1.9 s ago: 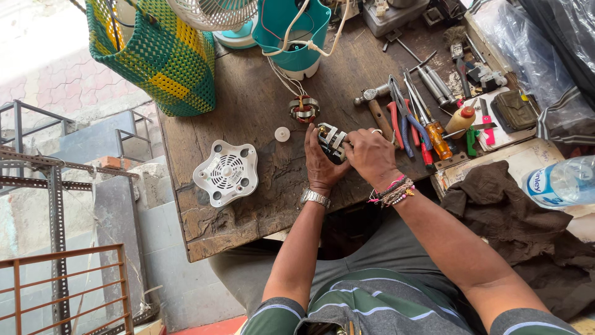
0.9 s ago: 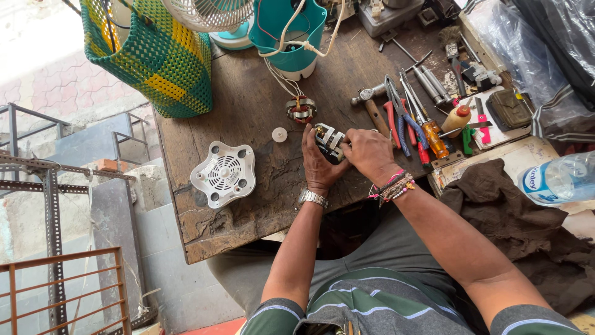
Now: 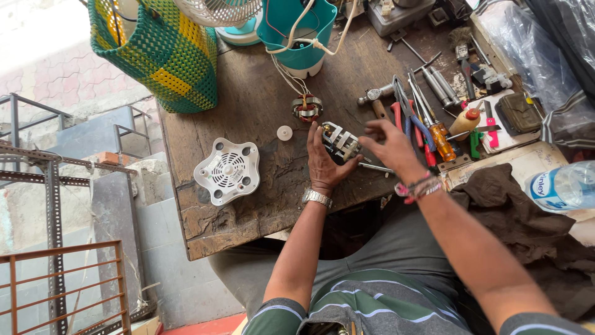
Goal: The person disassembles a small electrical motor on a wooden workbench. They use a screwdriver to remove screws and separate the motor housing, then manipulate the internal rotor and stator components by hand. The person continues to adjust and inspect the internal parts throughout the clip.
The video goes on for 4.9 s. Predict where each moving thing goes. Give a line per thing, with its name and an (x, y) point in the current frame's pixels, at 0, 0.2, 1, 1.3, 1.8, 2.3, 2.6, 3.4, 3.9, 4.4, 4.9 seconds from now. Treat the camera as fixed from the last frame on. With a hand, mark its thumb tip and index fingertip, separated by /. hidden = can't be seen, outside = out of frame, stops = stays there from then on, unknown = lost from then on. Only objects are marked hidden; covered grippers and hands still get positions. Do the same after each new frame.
small electric motor with metal end brackets: (340, 142) (326, 138) (321, 139) (323, 140) (324, 141) (324, 140) (325, 140) (330, 141) (336, 143) stops
steel T-handle socket wrench: (377, 168) (377, 168) (377, 168) (377, 168) (377, 168) (377, 168) (377, 168) (375, 175) (381, 188) (395, 182) (384, 162)
left hand: (360, 158)/(320, 127) (345, 149)/(303, 127) (341, 149)/(299, 130) (343, 150)/(300, 130) (343, 151)/(300, 131) (344, 151)/(301, 131) (344, 151)/(302, 130) (350, 154)/(305, 129) (355, 156)/(312, 129) (358, 158)/(318, 129) (357, 159)/(318, 130)
right hand: (360, 140)/(369, 125) (370, 150)/(371, 142) (347, 149)/(346, 151) (347, 153)/(347, 150) (347, 152)/(344, 152) (347, 151)/(346, 152) (350, 153)/(348, 154) (381, 181)/(382, 166) (386, 187)/(389, 179) (406, 174)/(406, 168) (391, 160)/(391, 150)

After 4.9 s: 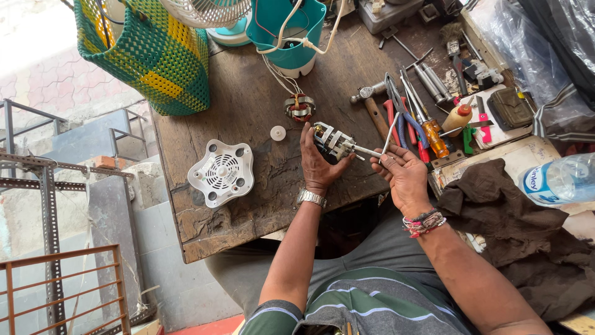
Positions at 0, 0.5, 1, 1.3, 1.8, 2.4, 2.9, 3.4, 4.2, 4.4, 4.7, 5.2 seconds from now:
steel T-handle socket wrench: (376, 154) (367, 162) (369, 169) (388, 152) (375, 160) (370, 159) (373, 159) (369, 163) (350, 173) (370, 152) stops
right hand: (385, 155)/(386, 146) (378, 172)/(370, 163) (376, 175)/(373, 165) (395, 162)/(400, 151) (379, 165)/(379, 159) (378, 156)/(374, 164) (378, 164)/(376, 154) (384, 165)/(420, 132) (361, 178)/(361, 168) (379, 157)/(378, 150) (379, 158)/(377, 155) (382, 155)/(378, 156)

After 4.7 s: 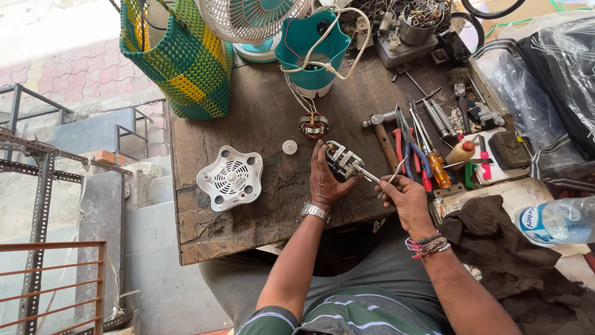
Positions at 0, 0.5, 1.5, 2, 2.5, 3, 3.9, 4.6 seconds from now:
steel T-handle socket wrench: (374, 179) (376, 179) (379, 180) (379, 181) (377, 182) (377, 180) (373, 181) (406, 166)
right hand: (383, 183)/(381, 180) (386, 180)/(381, 181) (378, 190)/(380, 177) (386, 189)/(387, 181) (377, 198)/(382, 177) (383, 190)/(384, 178) (380, 191)/(378, 181) (411, 179)/(416, 175)

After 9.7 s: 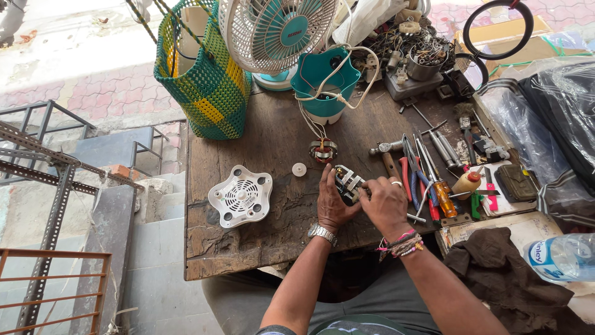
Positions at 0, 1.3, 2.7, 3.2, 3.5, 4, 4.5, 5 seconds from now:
right hand: (360, 191)/(367, 188) (360, 188)/(367, 187) (360, 189)/(367, 189) (360, 192)/(367, 190) (360, 192)/(367, 191) (362, 194)/(367, 190) (362, 194)/(369, 192) (387, 193)/(394, 193)

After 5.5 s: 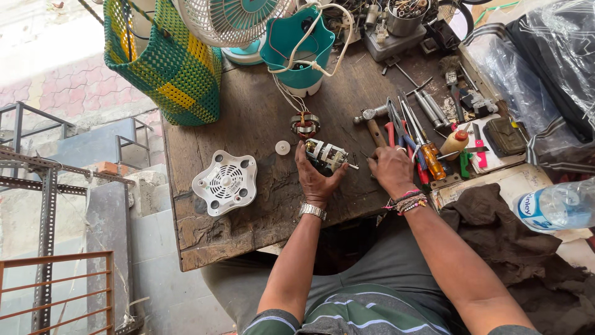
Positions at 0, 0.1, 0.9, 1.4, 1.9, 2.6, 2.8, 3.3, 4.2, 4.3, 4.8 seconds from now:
small electric motor with metal end brackets: (325, 155) (325, 156) (326, 156) (327, 157) (327, 157) (327, 157) (328, 156) (327, 157) (336, 155) stops
right hand: (369, 161)/(376, 158) (370, 162)/(378, 159) (373, 160)/(369, 158) (365, 163)/(357, 157) (365, 163)/(358, 161) (366, 161)/(360, 160) (365, 155)/(358, 151) (364, 163)/(359, 158) (352, 153)/(357, 147) (348, 159)/(360, 147) (347, 171)/(358, 141)

